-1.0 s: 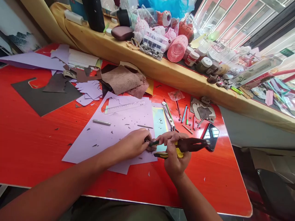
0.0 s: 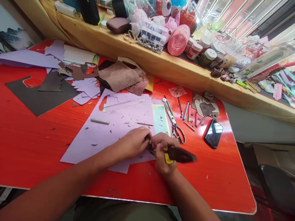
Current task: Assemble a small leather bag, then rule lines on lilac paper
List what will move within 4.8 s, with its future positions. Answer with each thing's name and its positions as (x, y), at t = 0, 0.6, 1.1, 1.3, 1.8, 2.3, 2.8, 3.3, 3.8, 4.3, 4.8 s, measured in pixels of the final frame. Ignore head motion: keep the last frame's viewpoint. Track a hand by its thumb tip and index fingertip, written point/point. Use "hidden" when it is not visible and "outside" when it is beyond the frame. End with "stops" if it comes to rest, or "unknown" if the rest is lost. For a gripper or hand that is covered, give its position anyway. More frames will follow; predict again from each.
yellow and green pliers: (186, 145) (201, 140) (189, 138) (187, 134) stops
small brown leather bag piece: (149, 144) (152, 145) (153, 140) (153, 139) (153, 139) (151, 139) (152, 142) (153, 142) (154, 134) (154, 134) (156, 136)
left hand: (147, 142)/(150, 142) (147, 142)/(151, 142) (150, 139)/(153, 133) (150, 137)/(152, 132) (150, 137)/(153, 132) (149, 137)/(151, 132) (149, 140)/(151, 138) (148, 141)/(150, 143) (149, 138)/(151, 140) (149, 137)/(150, 140) (151, 138)/(152, 143)

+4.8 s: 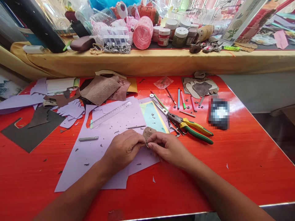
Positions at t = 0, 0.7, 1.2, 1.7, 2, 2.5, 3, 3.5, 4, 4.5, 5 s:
small metal snap fastener: hidden (149, 145) (149, 140) (148, 142) (148, 142) (147, 141) (147, 141) (148, 142) (141, 135) stops
left hand: (142, 140)/(145, 144) (143, 142)/(148, 147) (144, 141)/(146, 143) (147, 143)/(151, 142) (147, 143)/(151, 141) (146, 143)/(151, 141) (146, 142)/(150, 139) (148, 143)/(152, 139) (142, 136)/(144, 130) (140, 135)/(142, 129) (142, 133)/(142, 129)
right hand: (149, 145)/(149, 147) (148, 143)/(151, 147) (148, 138)/(152, 145) (148, 140)/(153, 147) (148, 139)/(153, 147) (148, 140)/(153, 148) (148, 139)/(152, 147) (148, 140)/(152, 148) (146, 143)/(146, 150) (146, 143)/(146, 150) (148, 142)/(148, 147)

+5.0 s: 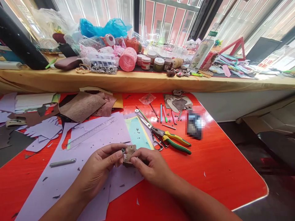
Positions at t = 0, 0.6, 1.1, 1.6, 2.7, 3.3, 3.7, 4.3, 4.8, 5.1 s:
yellow and green pliers: (169, 137) (166, 137) (167, 137) (172, 135) (175, 137) stops
small metal snap fastener: (124, 150) (123, 150) (121, 147) hidden hidden (125, 139) (121, 146) (120, 149) (122, 150) (125, 152)
left hand: (124, 151)/(125, 146) (123, 149)/(125, 145) (121, 146)/(123, 145) (133, 145)/(134, 144) (157, 120)/(158, 121) (128, 138)/(127, 139) (123, 147)/(125, 143) (120, 152)/(125, 145) (121, 153)/(126, 146) (123, 154)/(128, 149)
right hand: (131, 159)/(131, 164) (161, 128)/(159, 131) (158, 135)/(158, 129) (165, 131)/(166, 129) (155, 142)/(152, 147) (145, 149)/(142, 153) (141, 146)/(139, 145) (134, 148)/(133, 148) (133, 147)/(133, 152) (133, 147)/(134, 153)

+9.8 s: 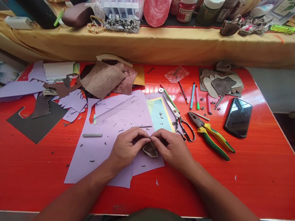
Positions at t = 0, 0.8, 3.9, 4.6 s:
small brown leather bag piece: (150, 149) (155, 139) (161, 129) (161, 129)
left hand: (147, 138)/(149, 139) (145, 135)/(143, 134) unknown
right hand: (152, 138)/(150, 142) (156, 131)/(156, 133) (221, 109)/(219, 110) (220, 112)/(217, 114)

